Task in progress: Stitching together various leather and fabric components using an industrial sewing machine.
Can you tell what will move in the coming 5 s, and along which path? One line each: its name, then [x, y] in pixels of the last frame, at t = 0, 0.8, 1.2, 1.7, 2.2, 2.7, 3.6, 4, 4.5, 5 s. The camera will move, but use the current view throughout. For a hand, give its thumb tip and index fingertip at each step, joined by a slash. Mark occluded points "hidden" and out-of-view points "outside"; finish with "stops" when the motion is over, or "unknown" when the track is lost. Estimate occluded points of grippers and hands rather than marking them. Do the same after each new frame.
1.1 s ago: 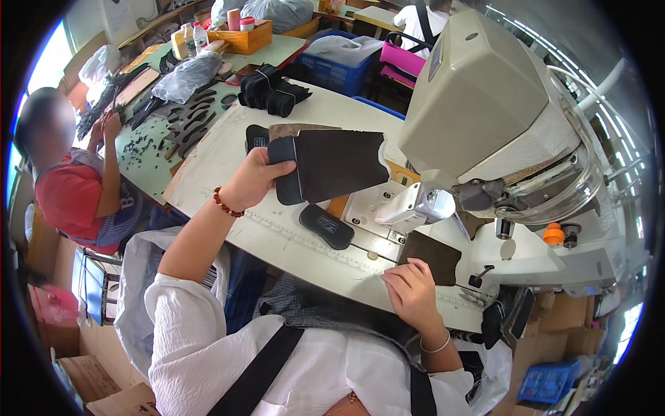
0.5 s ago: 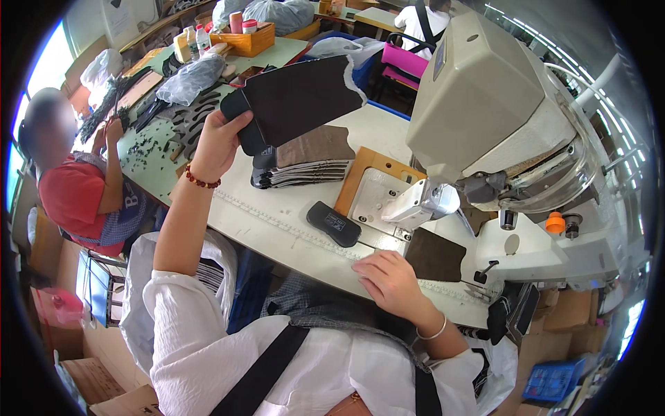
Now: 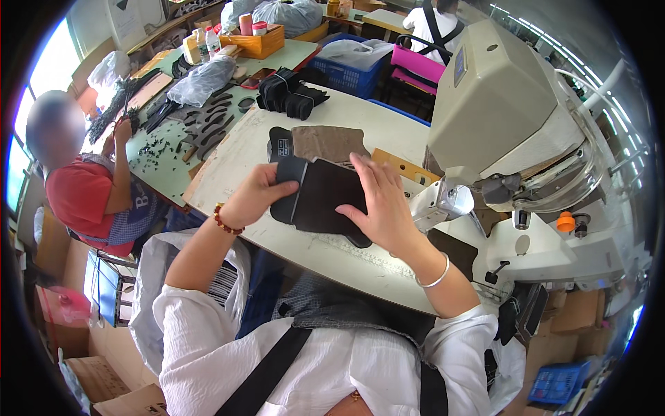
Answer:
brown leather shoe tongue with black tab: [327, 197] [357, 229] [353, 232] stops
bunch of leather shoe tongues: [320, 141] [320, 141] [321, 136] [321, 133] [308, 125] [308, 131] [308, 124] [308, 131] [309, 127] [309, 122]
left hand: [295, 184]/[303, 179] [276, 165]/[292, 153] [285, 131]/[290, 129] [286, 126]/[291, 126] [288, 128]/[291, 120] [288, 125]/[288, 119] [288, 116]/[293, 109] [294, 131]/[297, 123] [293, 121]/[295, 122] [295, 127]/[298, 118]
right hand: [345, 199]/[354, 158] [363, 253]/[364, 243] [316, 186]/[311, 173] [311, 152]/[310, 147] [314, 128]/[316, 126] [314, 176]/[305, 154] [309, 130]/[317, 133] [315, 171]/[320, 139] [314, 135]/[320, 135] [314, 133]/[321, 131]

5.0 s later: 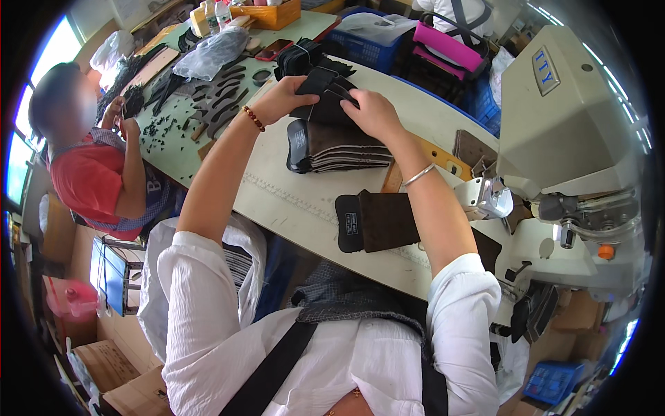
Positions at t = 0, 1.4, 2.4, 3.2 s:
left hand: [319, 103]/[322, 93] [321, 88]/[324, 84] [323, 82]/[325, 80] [318, 75]/[320, 70]
right hand: [341, 111]/[347, 108] [340, 112]/[346, 112] [335, 114]/[338, 115] [332, 160]/[331, 145]

